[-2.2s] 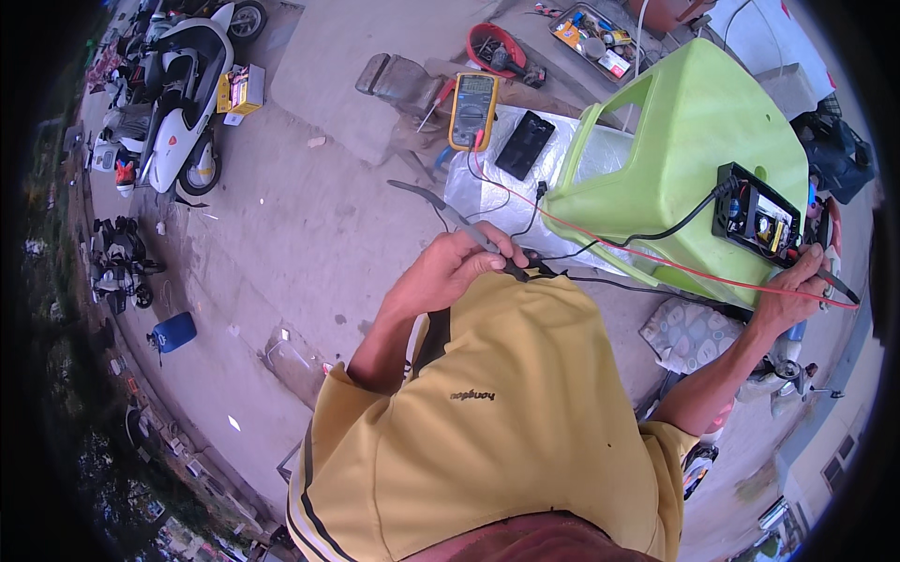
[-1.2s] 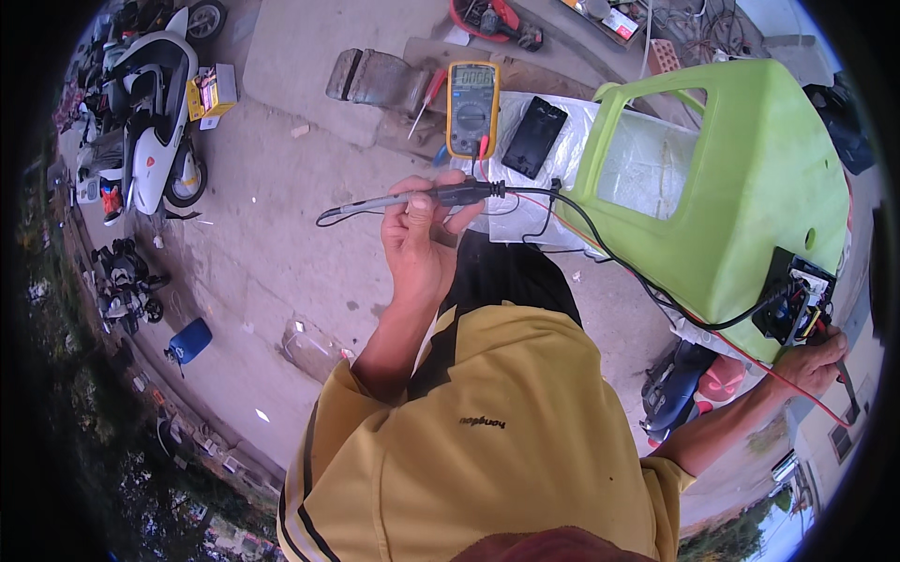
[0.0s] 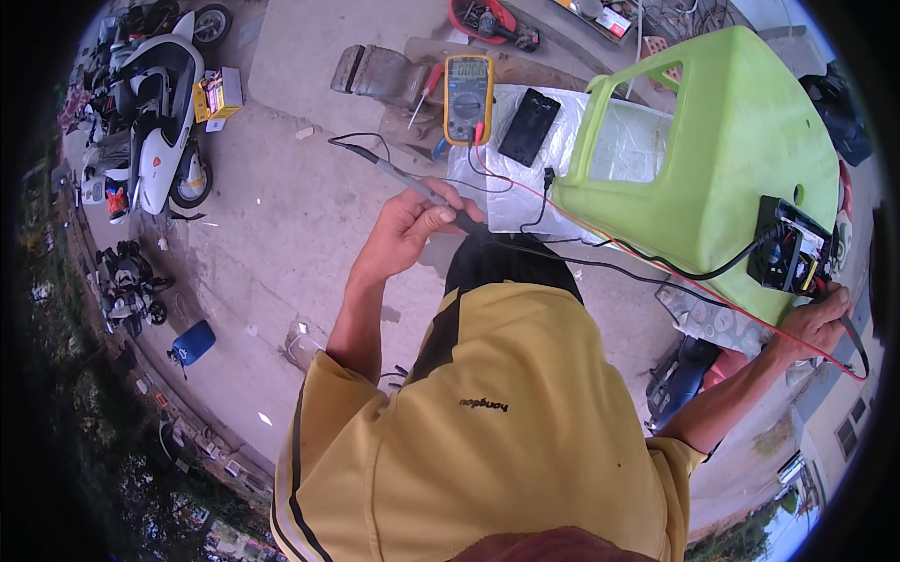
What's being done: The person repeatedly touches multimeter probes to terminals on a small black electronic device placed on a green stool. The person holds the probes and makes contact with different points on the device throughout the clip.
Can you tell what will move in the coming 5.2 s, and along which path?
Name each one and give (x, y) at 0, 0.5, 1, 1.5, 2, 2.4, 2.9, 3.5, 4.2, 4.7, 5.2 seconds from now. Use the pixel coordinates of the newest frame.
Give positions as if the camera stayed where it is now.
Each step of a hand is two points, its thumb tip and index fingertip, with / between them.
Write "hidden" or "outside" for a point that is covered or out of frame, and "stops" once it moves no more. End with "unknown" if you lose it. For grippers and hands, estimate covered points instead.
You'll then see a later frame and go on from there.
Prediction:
gray and black multimeter probe: (405, 180) (491, 247) (424, 206) (451, 205) (461, 212) (432, 214) (471, 243) (380, 197) (472, 240) (465, 313) (470, 237)
gray and red multimeter probe: (844, 318) (844, 312) (846, 311) (847, 309) (847, 309) (844, 306) (844, 304) stops
black charger output cable with connector: (468, 223) (493, 318) (478, 228) (491, 228) (498, 228) (488, 257) (494, 315) (465, 193) (599, 190) (614, 293) (611, 217)
left hand: (451, 210)/(459, 205) (498, 289)/(500, 296) (451, 209)/(463, 211) (482, 218)/(482, 214) (487, 225)/(492, 221) (465, 234)/(472, 231) (492, 283)/(492, 286) (425, 188)/(432, 180) (563, 201)/(561, 185) (557, 302)/(561, 279) (565, 218)/(570, 196)
right hand: (844, 291)/(828, 284) (846, 288)/(830, 274) (846, 284)/(830, 274) (847, 282)/(831, 271) (846, 278)/(831, 273) (845, 279)/(829, 272) (843, 275)/(825, 272) (843, 272)/(826, 265) (843, 275)/(828, 268) (842, 275)/(828, 265) (841, 270)/(830, 260)

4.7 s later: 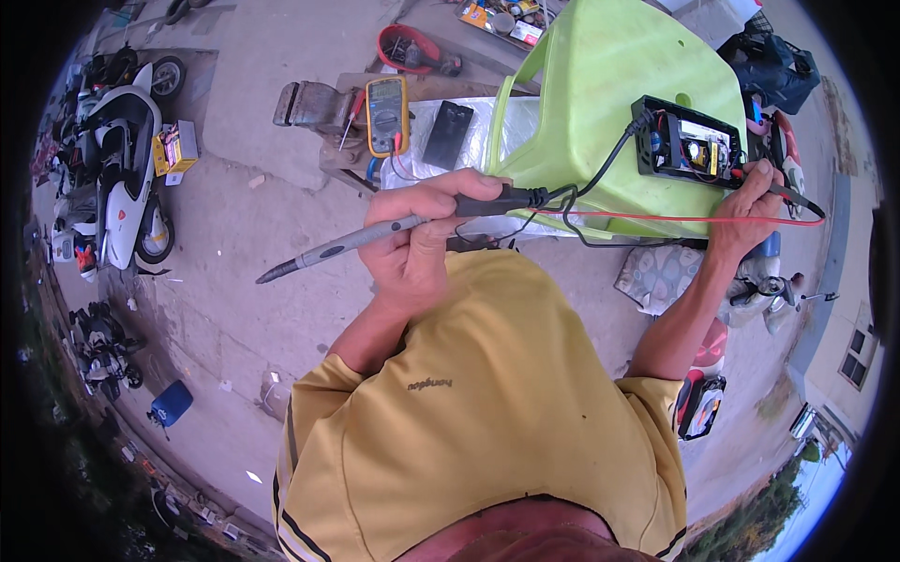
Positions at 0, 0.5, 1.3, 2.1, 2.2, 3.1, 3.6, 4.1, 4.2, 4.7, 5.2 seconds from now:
gray and black multimeter probe: (363, 237) (366, 184) (371, 201) (400, 236) (398, 253) (380, 245) (356, 252) (366, 229) (368, 224) (375, 215) (371, 214)
gray and red multimeter probe: (776, 190) (778, 188) (770, 195) (560, 249) (559, 249) (562, 249) (633, 265) (768, 236) (764, 228) (758, 212) (758, 195)
black charger output cable with connector: (492, 202) (481, 148) (476, 203) (516, 236) (516, 240) (512, 241) (471, 240) (471, 228) (471, 225) stops
left hand: (441, 218)/(441, 198) (440, 155)/(442, 140) (437, 197)/(441, 184) (488, 241)/(491, 221) (486, 247)/(493, 226) (468, 250)/(480, 231) (427, 244)/(431, 229) (425, 226)/(429, 213) (424, 223)/(428, 210) (433, 217)/(437, 204) (432, 215)/(435, 203)
right hand: (766, 163)/(751, 165) (763, 160)/(752, 161) (765, 167)/(751, 168) (518, 252)/(533, 218) (516, 251)/(530, 220) (514, 252)/(533, 222) (578, 247)/(620, 205) (764, 202)/(748, 195) (760, 194)/(742, 193) (750, 177)/(738, 181) (745, 167)/(740, 180)

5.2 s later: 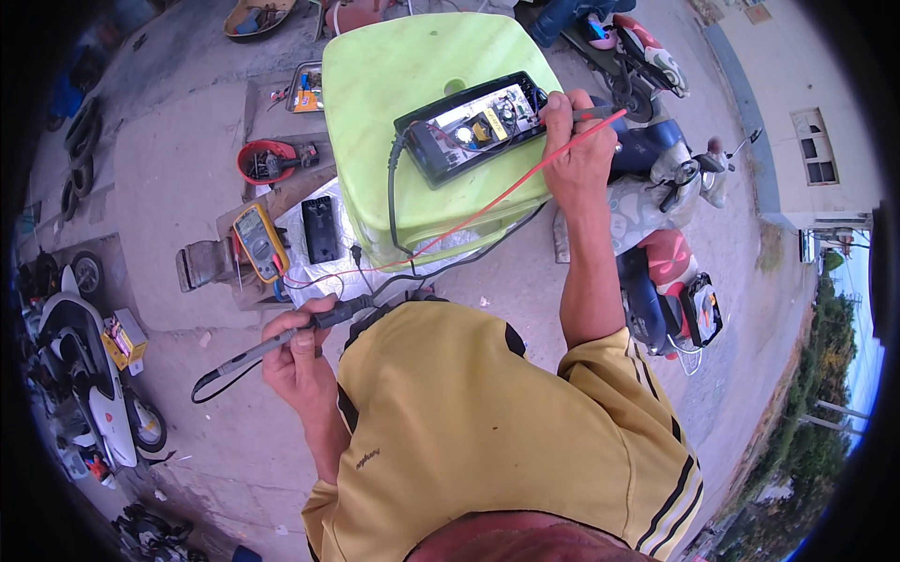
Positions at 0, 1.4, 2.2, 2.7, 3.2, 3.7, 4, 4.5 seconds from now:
gray and black multimeter probe: (257, 351) (221, 350) (273, 345) (328, 316) (247, 346) (264, 332) (277, 326) (287, 342)
gray and red multimeter probe: (582, 114) (608, 102) (609, 100) (608, 97) (608, 98) (604, 100) (642, 188) (389, 321)
black charger output cable with connector: (339, 312) (269, 310) (294, 307) (356, 335) (321, 342) (338, 324) (339, 312) (352, 316)
left hand: (300, 328)/(300, 315) (233, 334)/(242, 318) (285, 321)/(280, 314) (339, 331)/(338, 330) (271, 348)/(281, 336) (297, 326)/(304, 317) (307, 314)/(312, 306) (307, 326)/(316, 318)
right hand: (551, 98)/(557, 114) (579, 80)/(573, 99) (577, 79)/(575, 94) (575, 78)/(572, 94) (574, 79)/(570, 98) (573, 80)/(566, 99) (628, 155)/(616, 132) (374, 323)/(362, 305)

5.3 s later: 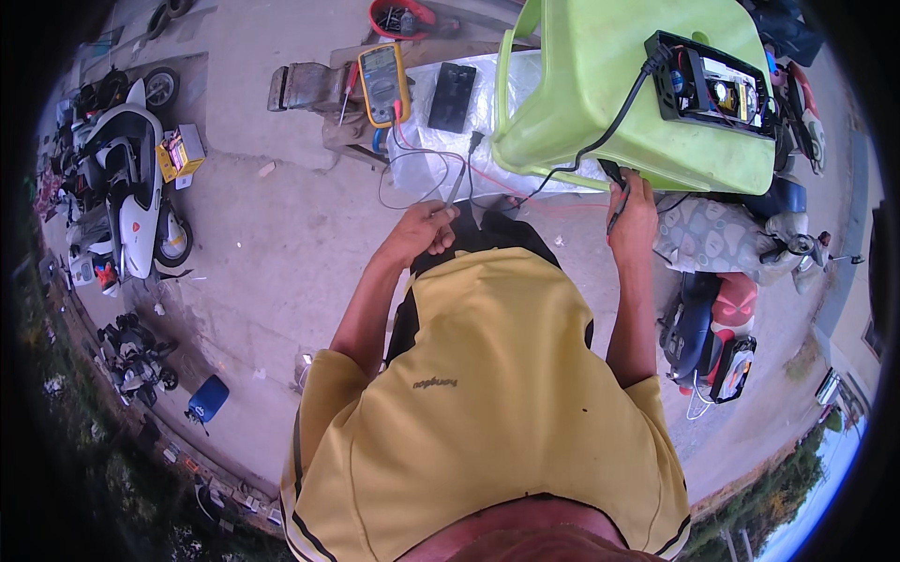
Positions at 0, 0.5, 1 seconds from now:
gray and black multimeter probe: (454, 190) (468, 173) (496, 184)
gray and red multimeter probe: (619, 207) (615, 191) (612, 177)
black charger output cable with connector: (612, 171) (600, 168) (590, 165)
left hand: (451, 213)/(457, 218) (471, 184)/(479, 189) (491, 168)/(483, 162)
right hand: (622, 183)/(627, 171) (607, 140)/(605, 129) (620, 213)/(625, 191)

